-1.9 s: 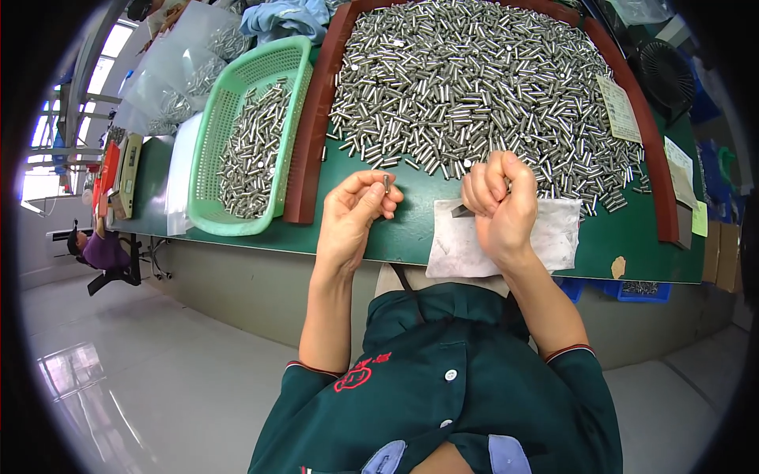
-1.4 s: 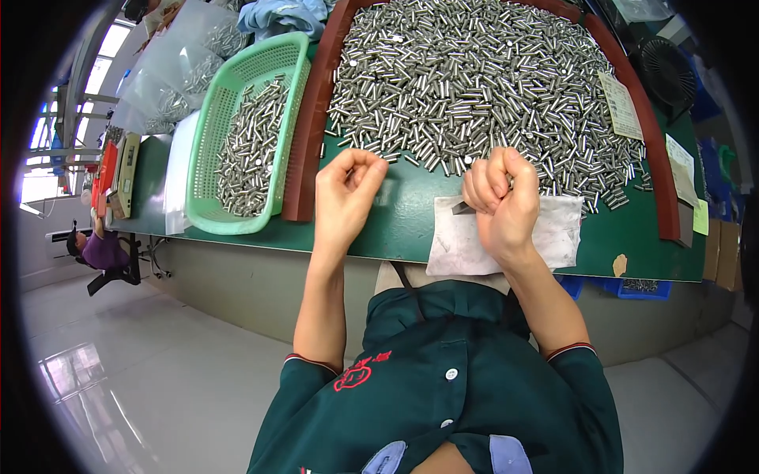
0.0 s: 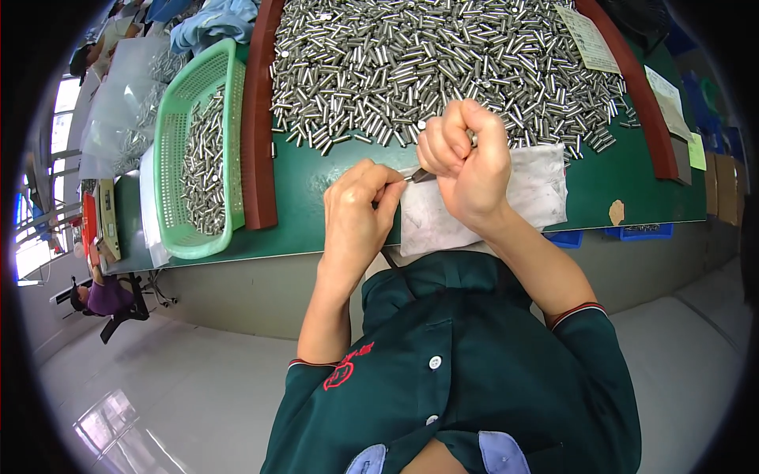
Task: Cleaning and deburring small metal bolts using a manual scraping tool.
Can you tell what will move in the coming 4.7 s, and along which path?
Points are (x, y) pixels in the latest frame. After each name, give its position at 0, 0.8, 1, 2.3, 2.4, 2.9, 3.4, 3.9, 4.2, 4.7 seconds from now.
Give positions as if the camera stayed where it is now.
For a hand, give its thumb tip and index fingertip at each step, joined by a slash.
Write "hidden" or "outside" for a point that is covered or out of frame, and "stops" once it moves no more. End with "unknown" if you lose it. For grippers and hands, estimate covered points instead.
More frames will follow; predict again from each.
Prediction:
small steel bolt: hidden hidden hidden (368, 145) (371, 149) (407, 179) stops
left hand: (395, 185)/(389, 187) (396, 186)/(390, 187) (397, 186)/(391, 188) (360, 149)/(355, 143) (362, 155)/(360, 151) (396, 187)/(391, 188) stops
right hand: (462, 104)/(462, 150) (432, 122)/(438, 172) (422, 120)/(434, 164) (453, 109)/(459, 156) (453, 109)/(460, 155) (463, 108)/(462, 154) (463, 109)/(463, 153) (465, 106)/(463, 153) (462, 107)/(460, 156) (441, 112)/(445, 158)

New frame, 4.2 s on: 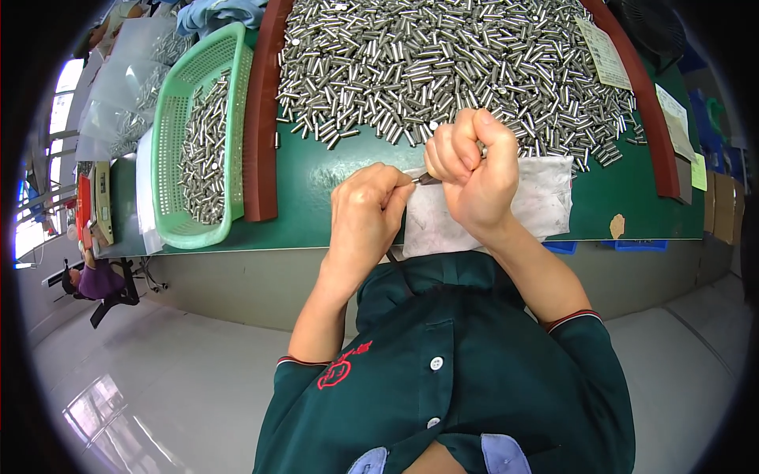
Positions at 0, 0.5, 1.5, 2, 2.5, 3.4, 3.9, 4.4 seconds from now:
small steel bolt: hidden hidden (329, 141) (335, 140) (348, 149) (337, 151) (330, 152) hidden
left hand: (403, 188)/(396, 190) (400, 185)/(392, 186) (300, 150)/(318, 176) (331, 151)/(323, 149) (340, 159)/(333, 158) (329, 150)/(343, 137) (319, 141)/(338, 139) (348, 126)/(329, 140)
right hand: (480, 112)/(473, 162) (458, 115)/(458, 162) (468, 115)/(468, 161) stops

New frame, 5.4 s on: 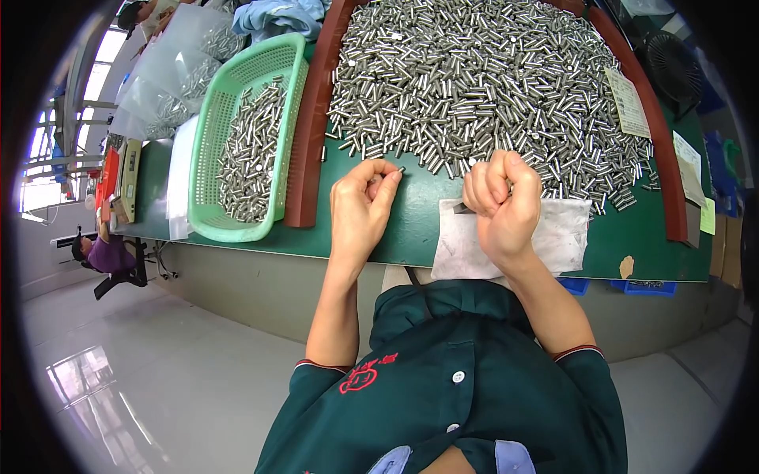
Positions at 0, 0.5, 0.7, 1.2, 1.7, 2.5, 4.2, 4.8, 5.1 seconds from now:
small steel bolt: (401, 171) (406, 176) (397, 175) (370, 174) hidden hidden hidden hidden hidden
small steel bolt: hidden hidden hidden hidden (376, 158) (390, 172) (447, 211) (445, 210) (416, 187)

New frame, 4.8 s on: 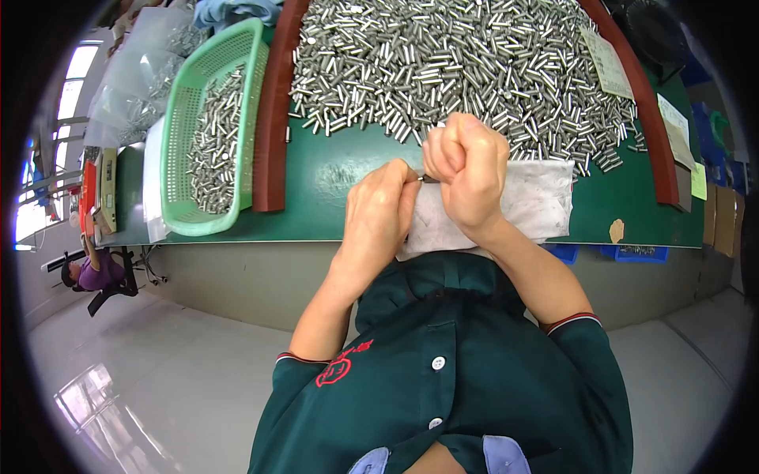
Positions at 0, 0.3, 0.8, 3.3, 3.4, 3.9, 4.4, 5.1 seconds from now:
small steel bolt: (420, 179) (386, 156) (378, 159) hidden hidden hidden hidden hidden
small steel bolt: hidden hidden hidden hidden hidden (410, 136) (403, 143) (390, 145)
left hand: (411, 184)/(403, 184) (383, 160)/(387, 162) (367, 153)/(385, 150) (350, 153)/(365, 145) (357, 154)/(373, 145) (408, 148)/(397, 142) (395, 148)/(390, 145) (383, 146)/(391, 142)
right hand: (459, 122)/(460, 164) (473, 115)/(470, 160) (472, 114)/(474, 157) unknown

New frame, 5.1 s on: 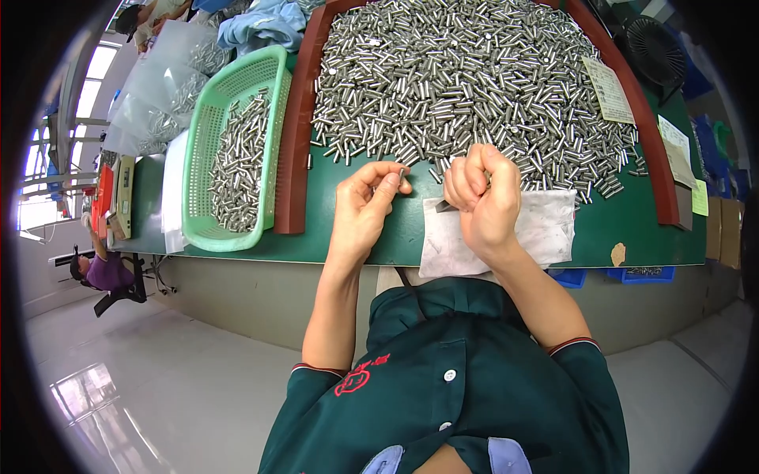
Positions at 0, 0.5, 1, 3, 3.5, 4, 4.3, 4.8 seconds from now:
small steel bolt: hidden hidden hidden (402, 181) (427, 205) stops
left hand: (396, 176)/(403, 173) (384, 170)/(400, 167) (380, 158)/(390, 162) (397, 183)/(398, 186) (418, 213)/(414, 211) (420, 213)/(414, 212) unknown

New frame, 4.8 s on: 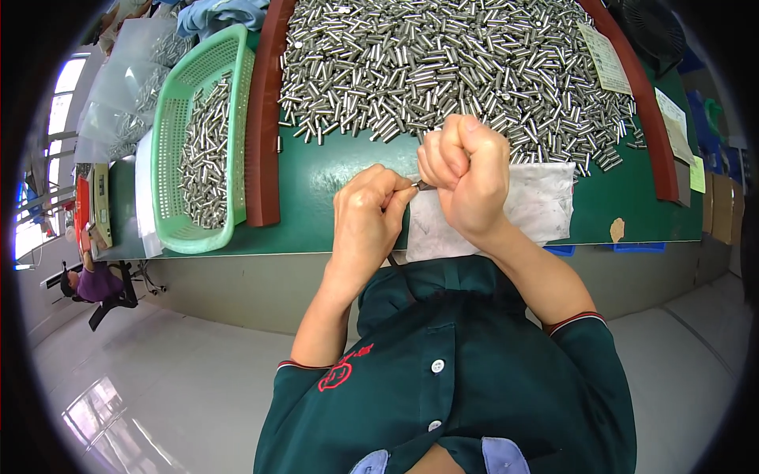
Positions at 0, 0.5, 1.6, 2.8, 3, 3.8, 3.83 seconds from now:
small steel bolt: (415, 184) (397, 174) hidden hidden hidden hidden hidden
small steel bolt: hidden hidden (394, 150) (365, 151) (356, 157) hidden hidden
left hand: (406, 191)/(397, 194) (392, 178)/(391, 175) (383, 150)/(378, 155) (364, 159)/(375, 148) (347, 148)/(368, 145) (387, 152)/(376, 147) (387, 151)/(375, 149)
right hand: (462, 121)/(460, 172) (472, 110)/(468, 159) unknown

